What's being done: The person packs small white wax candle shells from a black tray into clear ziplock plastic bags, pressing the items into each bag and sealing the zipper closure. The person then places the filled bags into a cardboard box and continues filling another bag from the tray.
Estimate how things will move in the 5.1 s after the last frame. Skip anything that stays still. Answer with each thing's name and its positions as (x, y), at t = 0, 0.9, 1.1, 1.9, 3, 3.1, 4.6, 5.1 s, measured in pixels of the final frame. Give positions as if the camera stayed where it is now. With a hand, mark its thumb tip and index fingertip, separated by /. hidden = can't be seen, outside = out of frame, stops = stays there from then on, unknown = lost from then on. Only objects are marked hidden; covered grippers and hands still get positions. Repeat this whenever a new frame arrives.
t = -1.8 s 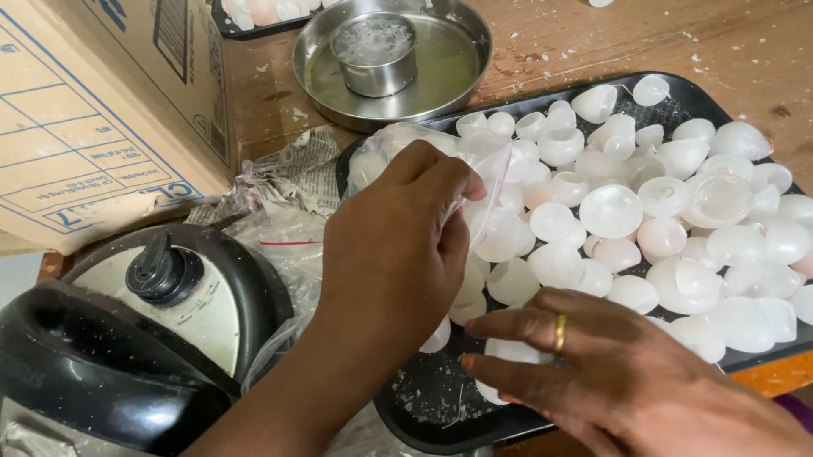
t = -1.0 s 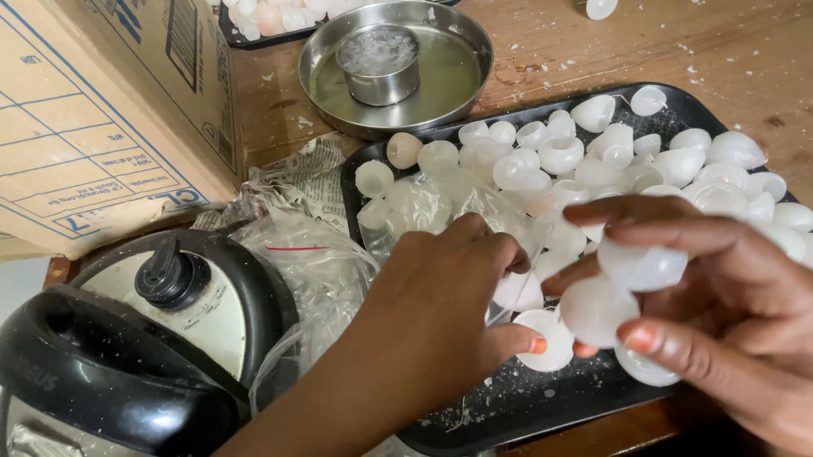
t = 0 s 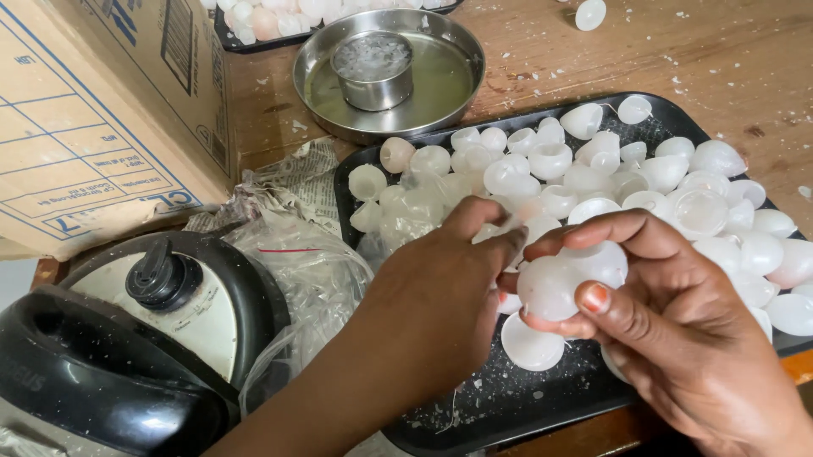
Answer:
clear ziplock bag: (429, 209) (505, 308) (500, 300) (478, 282) (348, 258) (343, 259) (361, 288) (390, 283)
handful of white wax shells: (572, 277) (581, 293) (583, 280) (610, 267) hidden hidden hidden hidden
small white wax shell: hidden hidden hidden hidden hidden hidden (424, 230) (438, 143)
left hand: (491, 290)/(512, 255) (487, 319)/(510, 238) (481, 305)/(504, 226) (444, 270)/(489, 199) (267, 209)/(346, 125) (263, 211)/(341, 124) (326, 263)/(363, 149) (362, 267)/(402, 153)
right hand: (581, 289)/(565, 247) (563, 329)/(581, 264) (557, 311)/(588, 247) (609, 301)/(645, 228) (430, 259)/(407, 252) (406, 276)/(377, 250) (447, 226)/(408, 224) (437, 167)/(419, 144)

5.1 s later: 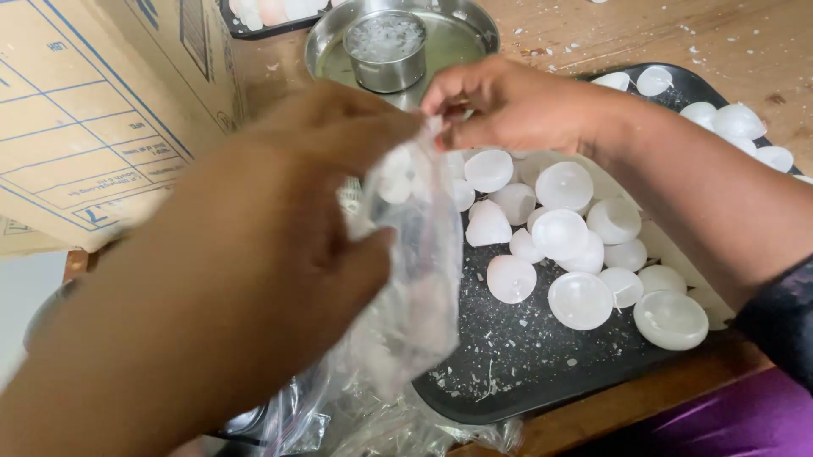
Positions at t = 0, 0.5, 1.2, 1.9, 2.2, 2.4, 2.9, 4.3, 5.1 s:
clear ziplock bag: (412, 260) (506, 258) (547, 274) (575, 326) (576, 330) (575, 331) (557, 330) (541, 281) (561, 293)
small white wax shell: (447, 124) (579, 214) hidden hidden hidden hidden hidden hidden hidden
small white wax shells: hidden hidden (393, 183) (388, 189) (400, 104) (404, 125) (413, 169) (617, 265) hidden
left hand: (383, 246)/(419, 129) (492, 270)/(514, 161) (502, 300)/(530, 209) (544, 374)/(557, 307) (541, 368)/(561, 314) (542, 371)/(558, 314) (516, 354)/(545, 272) (503, 268)/(524, 206) (524, 284)/(555, 214)
right hand: (446, 149)/(428, 126) (613, 232)/(565, 192) (600, 185)/(574, 147) (410, 210)/(385, 191) (397, 139)/(402, 99) (410, 175)/(396, 134) (424, 196)/(416, 161) (566, 317)/(618, 273) (588, 330)/(631, 276)

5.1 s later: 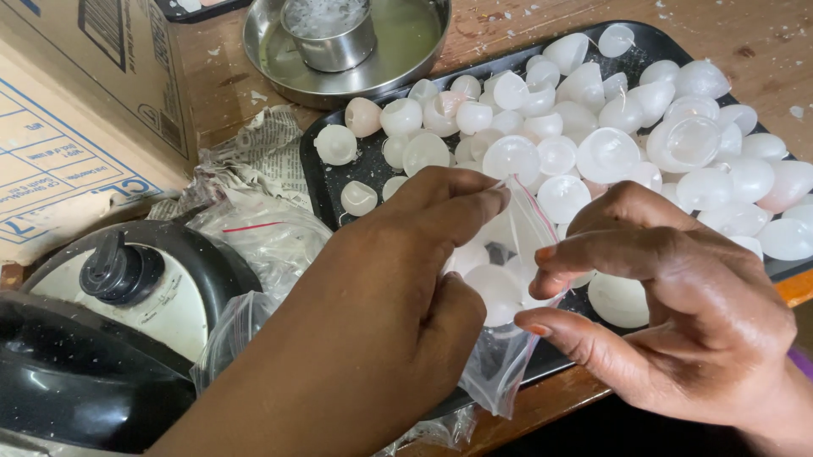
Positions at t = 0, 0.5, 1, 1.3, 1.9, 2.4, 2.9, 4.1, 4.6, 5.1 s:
clear ziplock bag: (502, 298) (487, 231) (503, 255) (497, 265) (486, 262) (492, 277) (491, 279) (497, 292) stops
left hand: (459, 290)/(494, 207) (475, 244)/(452, 140) (487, 201)/(439, 119) (458, 189)/(451, 181) (465, 201)/(462, 199) (488, 221)/(486, 220) (491, 224)/(491, 227) (503, 254)/(506, 239) (504, 256)/(501, 246) (501, 253)/(497, 241)
right hand: (535, 336)/(581, 273) (535, 442)/(515, 312) (619, 227)/(618, 210) (640, 205)/(645, 150) (575, 229)/(569, 218) (557, 229)/(549, 223) (545, 241)/(541, 236) (542, 253)/(538, 239) (558, 273)/(540, 238) (552, 266)/(544, 244)

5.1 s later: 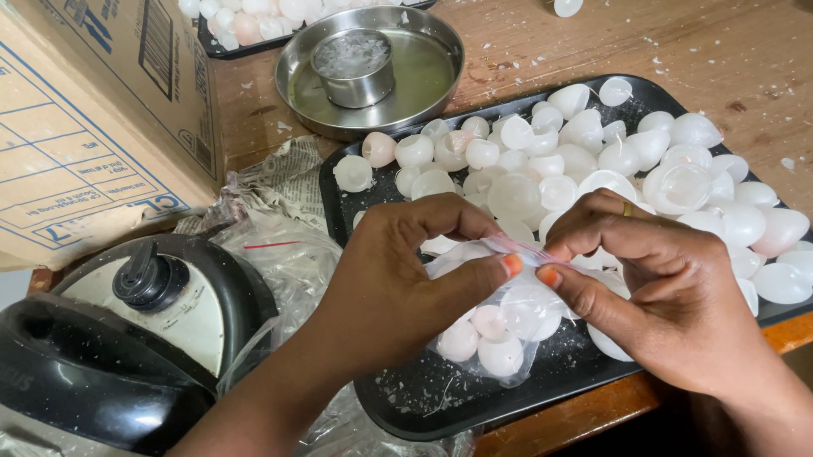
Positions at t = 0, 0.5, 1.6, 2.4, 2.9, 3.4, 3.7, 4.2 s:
clear ziplock bag: (502, 311) (505, 314) (501, 309) (497, 311) (496, 307) (494, 305) (493, 306) (489, 282)
left hand: (505, 271)/(502, 262) (513, 277)/(508, 267) (513, 266)/(505, 246) (511, 272)/(515, 263) (493, 245)/(489, 237) (491, 241)/(496, 241) (513, 266)/(504, 214) (469, 216)/(451, 149)
right hand: (551, 286)/(544, 267) (545, 285)/(542, 269) (551, 272)/(541, 249) (548, 284)/(548, 264) (548, 274)/(553, 252) (542, 272)/(545, 259) (540, 267)/(539, 254) (561, 270)/(551, 246)

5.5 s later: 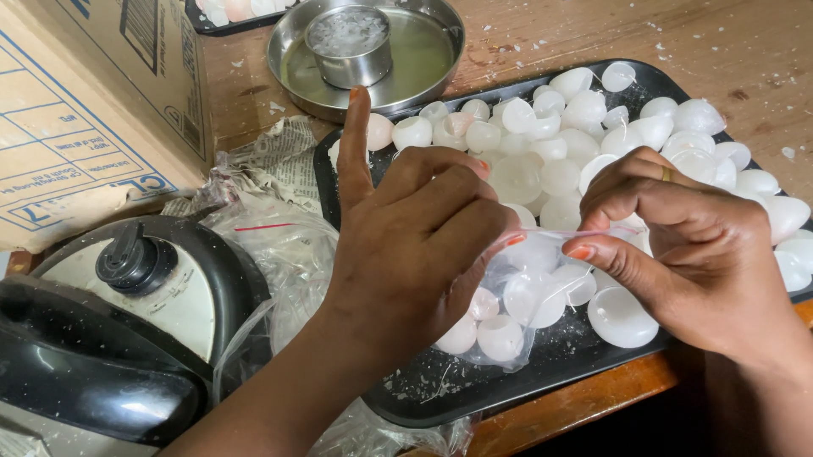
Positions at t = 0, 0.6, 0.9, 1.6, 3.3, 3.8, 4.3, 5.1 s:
clear ziplock bag: (523, 292) (518, 283) (513, 276) (517, 274) outside outside outside hidden
large white wax shell: (622, 316) (622, 316) (622, 316) (622, 316) (622, 316) (622, 316) (625, 314) (524, 263)
left hand: (513, 234)/(505, 230) (495, 213)/(496, 212) (479, 198)/(479, 197) (467, 187)/(457, 188) (414, 182)/(399, 149) (577, 323)/(576, 282) (411, 335)/(389, 280) (268, 239)/(243, 246)
right hand: (578, 254)/(586, 236) (602, 241)/(608, 224) (600, 226)/(604, 221) (615, 210)/(611, 206) unknown

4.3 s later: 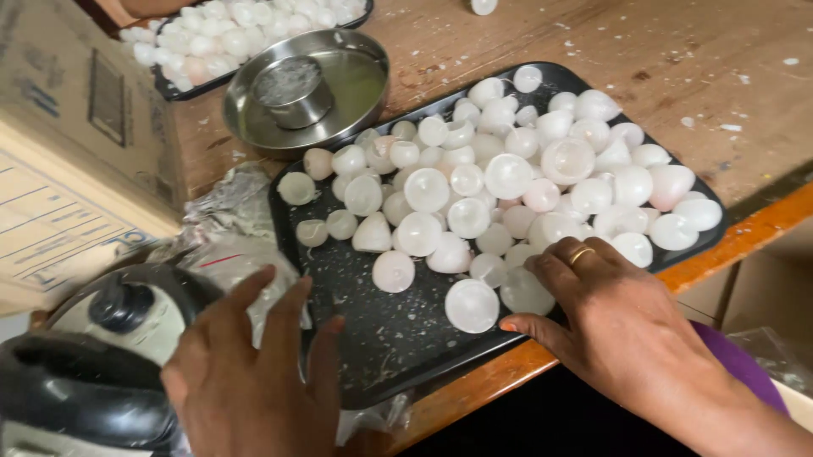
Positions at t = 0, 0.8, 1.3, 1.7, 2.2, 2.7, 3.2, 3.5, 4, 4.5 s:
clear ziplock bag: hidden (235, 362) (283, 263) (319, 252) (382, 329) (380, 309) (353, 236) (351, 257) (360, 253) (396, 304)
large white wax shell: (527, 289) (405, 258) (439, 231) (417, 283) (440, 310) (430, 309) (419, 297) (412, 291) (413, 316) (401, 304)
left hand: (346, 331)/(318, 287) (195, 268)/(180, 275) (378, 296)/(379, 272) (402, 284)/(394, 287) (390, 304)/(399, 262) (381, 277)/(385, 247) (377, 277)/(380, 254) (372, 308)/(377, 265) (360, 289)/(367, 277) (356, 299)/(361, 272)
right hand: (514, 323)/(535, 267) (439, 229)/(398, 237) (456, 239)/(429, 212) (435, 325)/(407, 252) (468, 346)/(454, 299) (456, 340)/(432, 295) (439, 347)/(430, 282) (438, 322)/(412, 272) (426, 362)/(425, 292) (439, 349)/(416, 266)

